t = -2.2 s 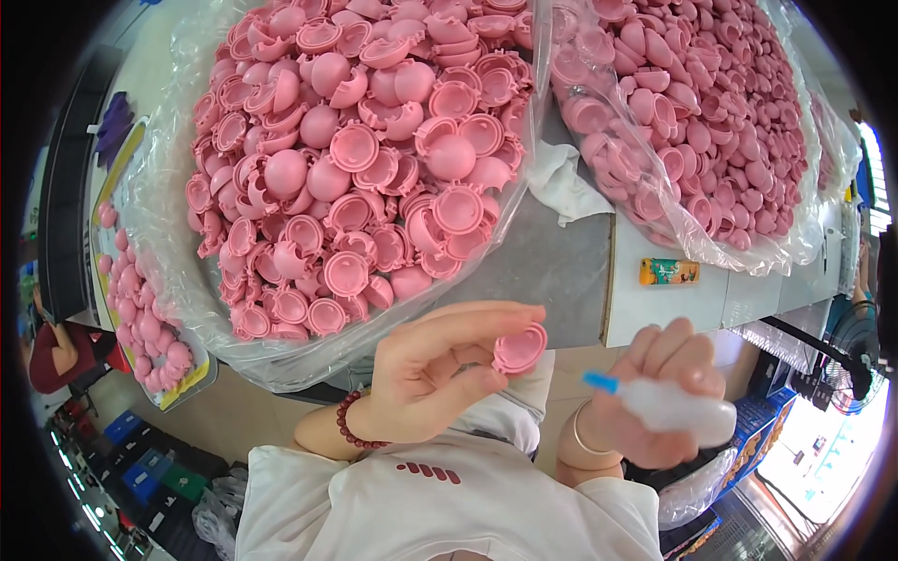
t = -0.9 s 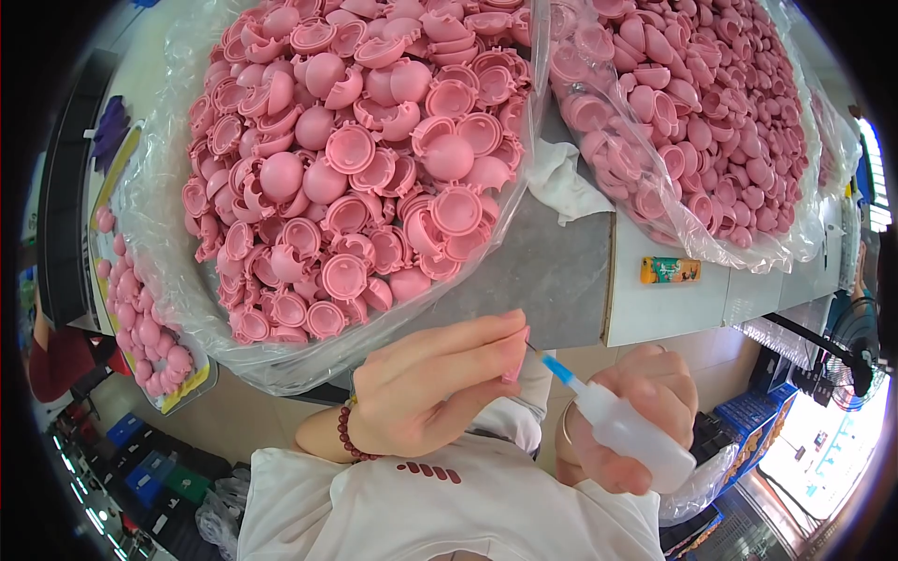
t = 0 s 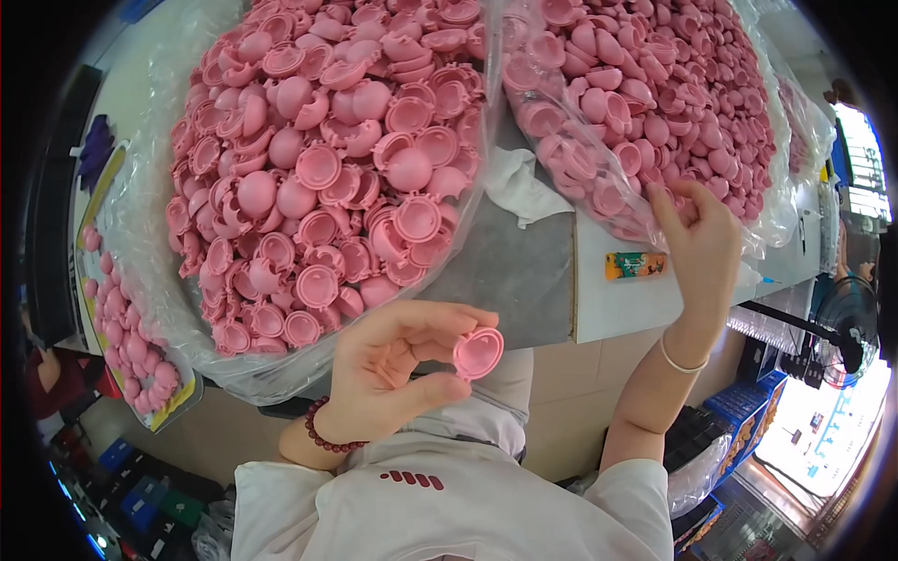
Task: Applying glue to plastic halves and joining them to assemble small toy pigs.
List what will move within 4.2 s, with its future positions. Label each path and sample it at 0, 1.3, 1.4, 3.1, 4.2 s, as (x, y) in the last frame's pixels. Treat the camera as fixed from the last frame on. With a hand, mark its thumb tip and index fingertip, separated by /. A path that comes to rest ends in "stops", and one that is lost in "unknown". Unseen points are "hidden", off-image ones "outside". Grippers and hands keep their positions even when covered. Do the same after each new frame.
white glue bottle with blue nozzle: hidden (724, 273) (724, 273) (712, 345) (585, 378)
pink round half shell with ridged rim: (478, 353) (494, 368) (493, 369) hidden hidden
left hand: (464, 397)/(460, 323) (489, 398)/(492, 341) (494, 401)/(495, 341) (233, 300)/(193, 256) (477, 386)/(479, 345)
right hand: (669, 194)/(684, 198) (505, 373)/(513, 342) (505, 374)/(513, 344) (648, 321)/(679, 302) (569, 392)/(526, 334)

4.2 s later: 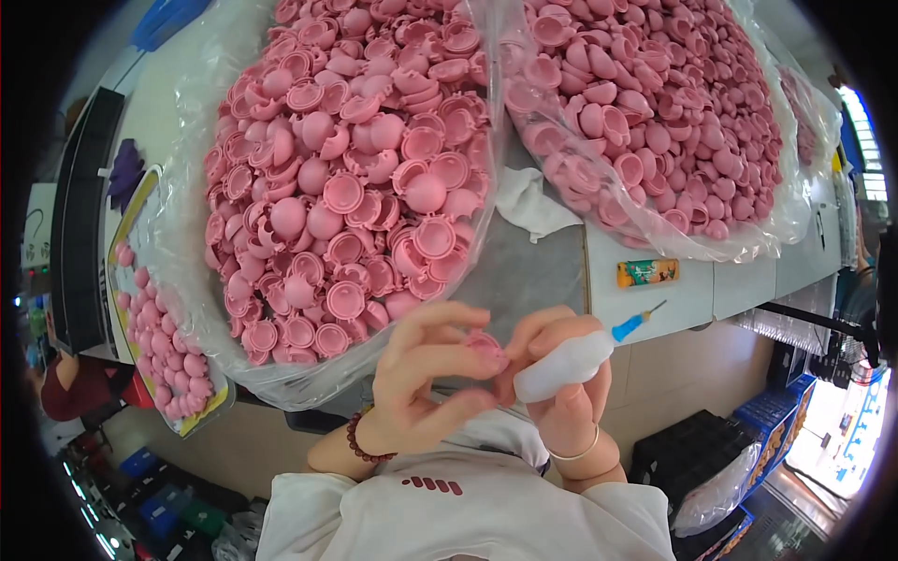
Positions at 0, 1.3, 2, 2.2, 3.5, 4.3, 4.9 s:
white glue bottle with blue nozzle: (568, 363) (622, 326) (578, 400) (594, 402) (750, 283) hidden hidden
pink round half shell with ridged rim: (484, 349) (509, 355) (506, 352) (504, 353) (477, 375) (476, 349) (466, 350)
pink round half shell with ridged rim: hidden (468, 354) (461, 358) (459, 359) (451, 357) (440, 349) (432, 348)
left hand: (493, 389)/(493, 350) (490, 381)/(512, 333) (493, 383)/(492, 325) (490, 383)/(491, 328) (450, 379)/(466, 333) (446, 366)/(477, 308) (434, 368)/(468, 312)
right hand: (574, 389)/(536, 339) (668, 351)/(652, 290) (595, 483)/(583, 369) (615, 484)/(596, 364) (753, 285)/(771, 287) (689, 216)/(694, 187) (695, 245)/(701, 213)

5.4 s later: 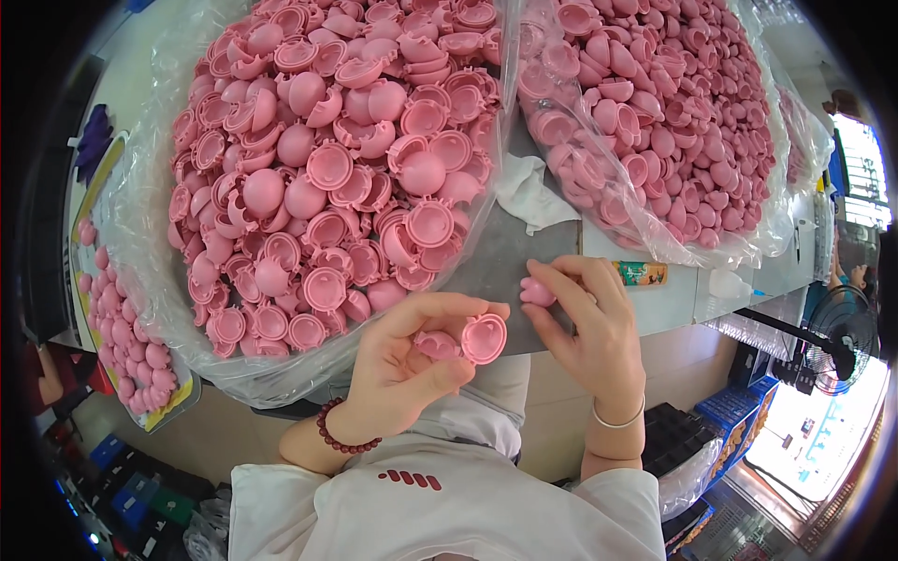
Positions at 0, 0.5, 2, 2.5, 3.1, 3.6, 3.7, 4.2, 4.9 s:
white glue bottle with blue nozzle: (728, 285) (728, 285) (739, 288) (708, 337) (602, 382) (606, 431) (617, 432) (594, 428) (608, 419)
pink round half shell with ridged rim: (484, 338) (501, 356) (452, 356) (202, 328) hidden hidden hidden hidden hidden
pink round half shell with ridged rim: (436, 345) (450, 362) hidden hidden hidden (470, 370) (466, 370) (505, 368) (500, 368)
pink pig half with ears: (537, 292) (519, 360) hidden hidden hidden hidden hidden hidden hidden
left hand: (475, 365)/(476, 304) (496, 382)/(495, 332) (411, 357)/(475, 345) (221, 353)/(193, 319) (428, 379)/(456, 364) (481, 383)/(495, 322) (478, 383)/(498, 330) (485, 395)/(508, 328) (486, 408)/(497, 331)
right hand: (539, 308)/(544, 271) (510, 379)/(524, 335) (726, 276)/(738, 274) (707, 329)/(714, 305) (628, 400)/(633, 323) (614, 518)/(611, 386) (630, 515)/(625, 394) (603, 516)/(593, 387) (612, 508)/(615, 381)

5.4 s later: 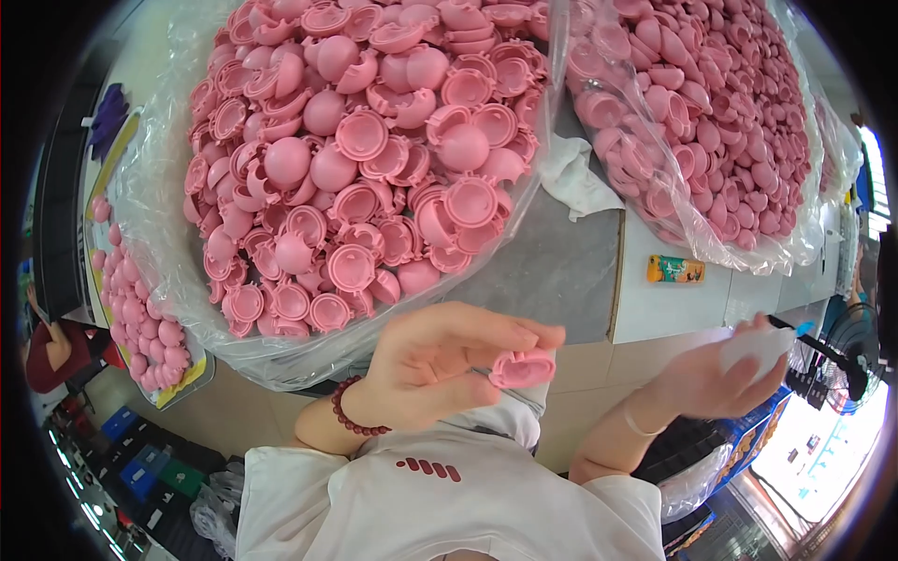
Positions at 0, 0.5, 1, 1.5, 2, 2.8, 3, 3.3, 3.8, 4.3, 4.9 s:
white glue bottle with blue nozzle: (755, 349) (767, 291) (767, 291) (767, 291) (767, 291) (767, 291) (767, 291) (767, 291) (773, 298) (749, 335) (716, 360)
pink round half shell with ridged rim: (523, 369) (527, 364) (516, 369) (512, 363) (516, 353) (544, 364) (542, 355) (530, 357) (453, 352) (126, 314) hidden
pink pig half with ears: hidden hidden hidden (738, 236) (582, 316) (556, 365) (546, 365) (531, 368) hidden hidden hidden
left hand: (503, 407)/(513, 335) (505, 405)/(520, 319) (503, 408)/(516, 335) (500, 420)/(501, 327) (507, 404)/(503, 319) (535, 398)/(546, 337) (541, 402)/(557, 322) (530, 403)/(536, 326) (393, 343)/(478, 323) (142, 285)/(122, 274) (216, 276)/(195, 264)
right hand: (756, 356)/(786, 345) (776, 297)/(794, 319) (721, 216)/(732, 199) (724, 249)/(747, 219) (578, 327)/(594, 290) (540, 395)/(571, 341) (525, 384)/(573, 365) (717, 339)/(738, 343) (769, 288)/(766, 285) (756, 329)/(759, 311) (717, 370)/(720, 325)

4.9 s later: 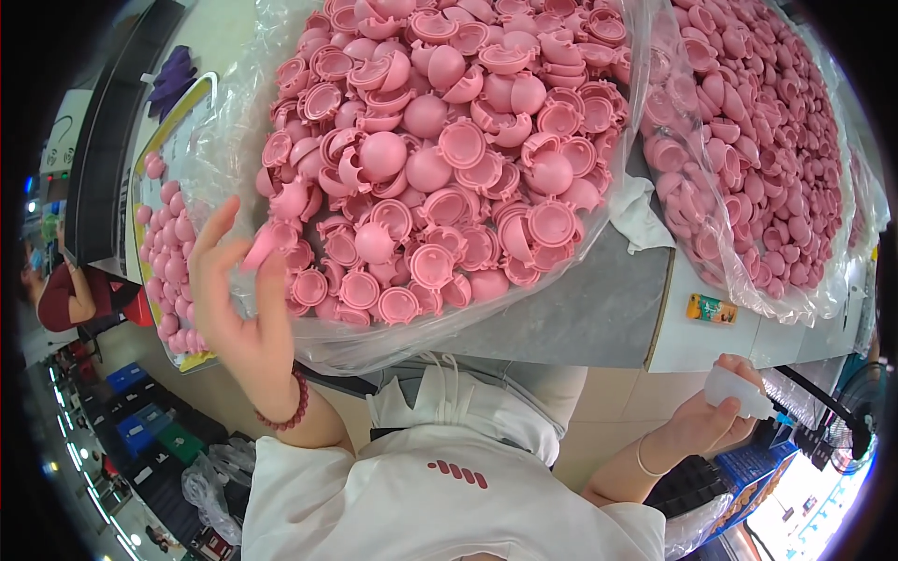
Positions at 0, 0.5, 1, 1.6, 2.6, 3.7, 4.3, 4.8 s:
white glue bottle with blue nozzle: (738, 393) (669, 406) (693, 455) (682, 443) (783, 344) (788, 337) stops
pink round half shell with ridged rim: (268, 244) (585, 368) (585, 359) (589, 370) (554, 384) (574, 357) (589, 373) (581, 375)
pink pig half with ears: hidden hidden hidden hidden hidden (619, 327) (598, 376) (579, 383)
left hand: (291, 250)/(273, 234) (573, 393)/(582, 342) (561, 398)/(583, 332) (566, 402)/(586, 346) (514, 394)/(555, 334) (552, 390)/(569, 321) (572, 401)/(594, 345) (572, 417)/(590, 351)
right hand: (737, 404)/(744, 364) (643, 451)/(633, 383) (646, 529)/(682, 426) (651, 525)/(676, 408) (779, 343)/(794, 351) (633, 349)/(646, 310) (582, 384)/(620, 357) (740, 382)/(759, 384)

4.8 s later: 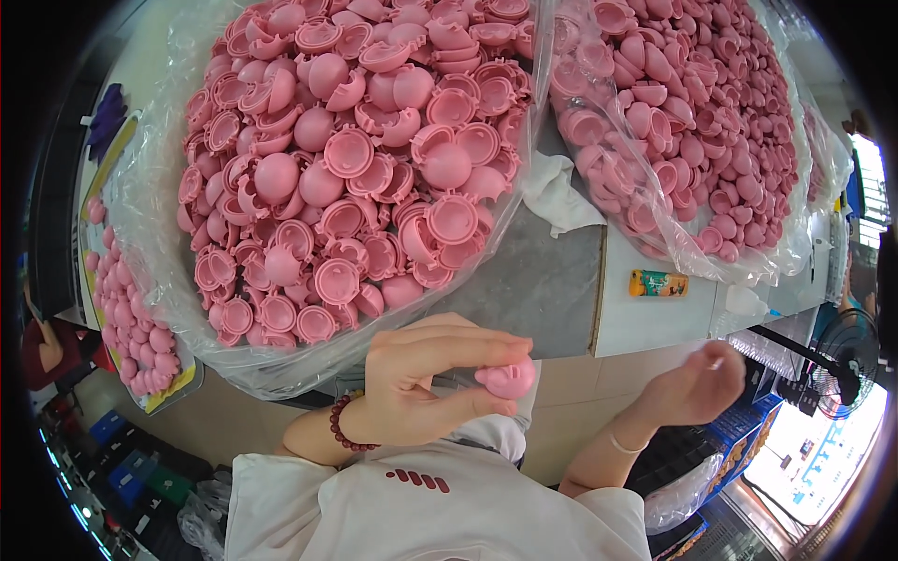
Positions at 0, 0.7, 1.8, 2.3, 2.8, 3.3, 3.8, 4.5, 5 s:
white glue bottle with blue nozzle: (745, 302) (681, 337) (592, 411) (667, 423) (604, 448) (621, 441) (639, 448) (735, 306) (735, 306)
pink round half shell with ridged rim: (508, 373) (443, 367) hidden hidden hidden hidden hidden hidden hidden
pink round half shell with ridged rim: hidden hidden (494, 362) (517, 355) (517, 359) (517, 367) (503, 334) (504, 366) (495, 374)
left hand: (506, 417)/(512, 347) (407, 394)/(476, 348) (468, 404)/(473, 393) (499, 391)/(505, 315) (499, 397)/(502, 326) (498, 405)/(505, 336) (486, 369)/(497, 345) (499, 413)/(496, 339) (489, 415)/(483, 344)
right hand: (698, 353)/(721, 352) (689, 350)/(690, 301) (624, 436)/(569, 373) (646, 469)/(679, 384) (587, 524)/(593, 402) (614, 516)/(620, 390) (642, 500)/(663, 407) (749, 306)/(775, 315) (688, 212)/(696, 204)

